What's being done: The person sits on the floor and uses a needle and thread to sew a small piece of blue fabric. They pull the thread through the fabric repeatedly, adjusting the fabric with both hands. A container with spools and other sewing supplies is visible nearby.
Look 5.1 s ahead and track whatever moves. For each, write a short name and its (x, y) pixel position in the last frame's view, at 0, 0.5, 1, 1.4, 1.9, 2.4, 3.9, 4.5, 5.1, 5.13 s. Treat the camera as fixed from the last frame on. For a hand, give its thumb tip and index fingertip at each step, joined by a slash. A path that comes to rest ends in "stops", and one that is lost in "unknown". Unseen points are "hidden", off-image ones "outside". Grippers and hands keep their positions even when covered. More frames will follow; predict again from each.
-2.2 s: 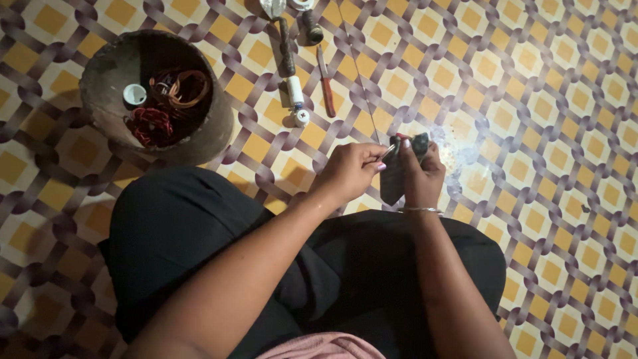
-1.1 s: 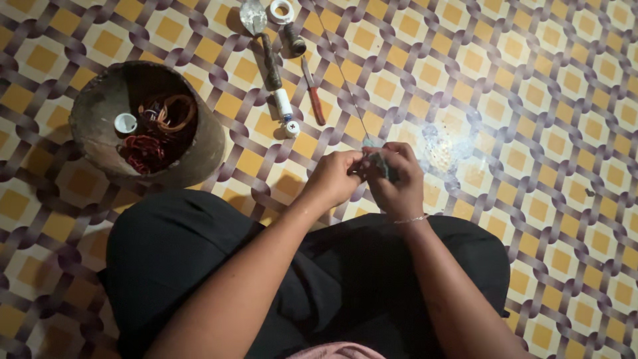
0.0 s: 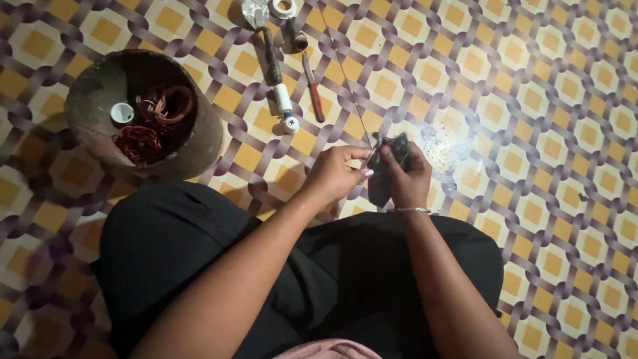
left hand: (368, 175)/(367, 159) (371, 179)/(371, 158) (364, 173)/(370, 153) (366, 172)/(370, 151) (366, 165)/(366, 160) (363, 158)/(364, 144) (363, 164)/(367, 153) (372, 162)/(370, 139) (369, 161)/(375, 141) (366, 163)/(374, 145)
right hand: (385, 151)/(387, 146) (377, 153)/(381, 148) (382, 150)/(384, 146) (382, 148)/(385, 142) (382, 153)/(381, 149) (379, 153)/(382, 152) (371, 177)/(381, 162) (375, 166)/(378, 151) stops

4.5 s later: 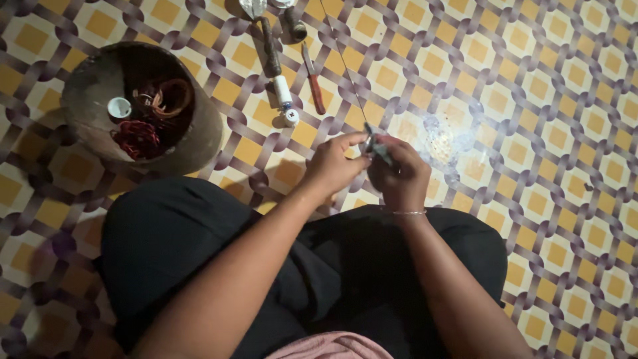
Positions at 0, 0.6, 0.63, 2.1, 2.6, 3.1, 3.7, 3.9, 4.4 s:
blue-green striped cloth: (380, 157) (381, 154) (381, 151) (373, 178) (372, 154) (368, 155) (357, 162) (357, 168) (353, 173)
small shiny round metal piece: (367, 146) (369, 141) (368, 142) (379, 140) (354, 146) (354, 139) (349, 136) stops
left hand: (373, 155)/(371, 132) (370, 155)/(376, 134) (367, 157)/(375, 139) (370, 157)/(379, 136) (363, 155)/(369, 145) (357, 149)/(361, 139) (351, 146)/(352, 138) (351, 136)/(350, 137) (338, 134)/(340, 128)
right hand: (376, 160)/(379, 144) (379, 157)/(382, 139) (378, 161)/(379, 139) (384, 149)/(375, 153) (365, 157)/(363, 140) (366, 165)/(366, 137) (362, 172)/(360, 145) (357, 171)/(354, 144) (358, 181)/(347, 152)

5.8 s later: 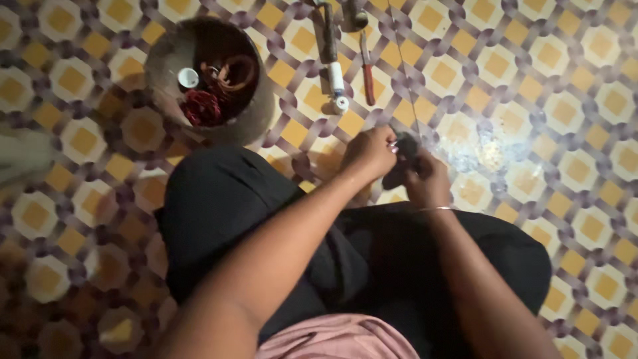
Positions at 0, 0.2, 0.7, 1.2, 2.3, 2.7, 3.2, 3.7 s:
blue-green striped cloth: (402, 159) (403, 157) (401, 165) (400, 166) (405, 158) (411, 164) (408, 147) (403, 160)
left hand: (393, 149)/(393, 140) (397, 152)/(395, 141) (392, 151)/(393, 144) (396, 138)/(395, 130) (401, 122)/(379, 116) (419, 136)/(398, 162) (396, 116)/(405, 152) (400, 123)/(408, 147)
right hand: (406, 163)/(407, 157) (401, 156)/(406, 149) (401, 148)/(399, 146) (408, 148)/(407, 155) (397, 159)/(397, 155) (400, 167)/(396, 166) (410, 160)/(425, 134) (406, 161)/(409, 141)

